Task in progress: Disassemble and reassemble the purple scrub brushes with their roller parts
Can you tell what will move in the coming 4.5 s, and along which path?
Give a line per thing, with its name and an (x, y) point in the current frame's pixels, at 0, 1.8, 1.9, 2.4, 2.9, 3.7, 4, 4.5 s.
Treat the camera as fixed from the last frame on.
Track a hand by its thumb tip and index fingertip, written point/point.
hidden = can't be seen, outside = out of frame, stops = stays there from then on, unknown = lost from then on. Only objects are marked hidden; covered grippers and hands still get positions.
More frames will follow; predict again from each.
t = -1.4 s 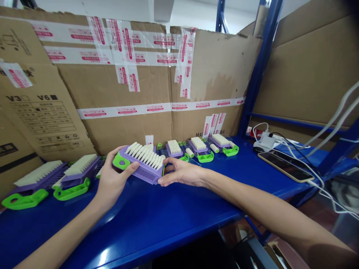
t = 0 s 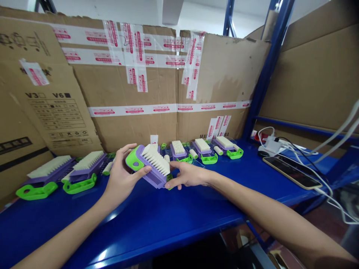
purple scrub brush with white bristles and green end: (149, 165) (134, 154) stops
left hand: (151, 163)/(137, 146) (123, 150)/(118, 148) stops
right hand: (162, 190)/(164, 177) (165, 185)/(164, 178) (166, 186)/(165, 178) (166, 185)/(165, 177) (164, 183)/(165, 174) (167, 167)/(163, 158) (167, 170)/(161, 164) (166, 170)/(166, 167)

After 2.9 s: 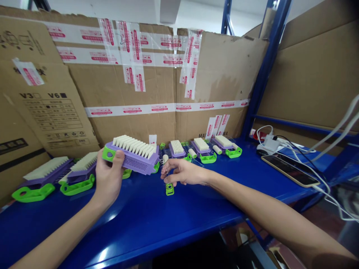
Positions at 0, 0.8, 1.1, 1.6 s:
right hand: (163, 183)/(163, 174) (165, 167)/(161, 157) (166, 170)/(160, 164) (165, 170)/(165, 167)

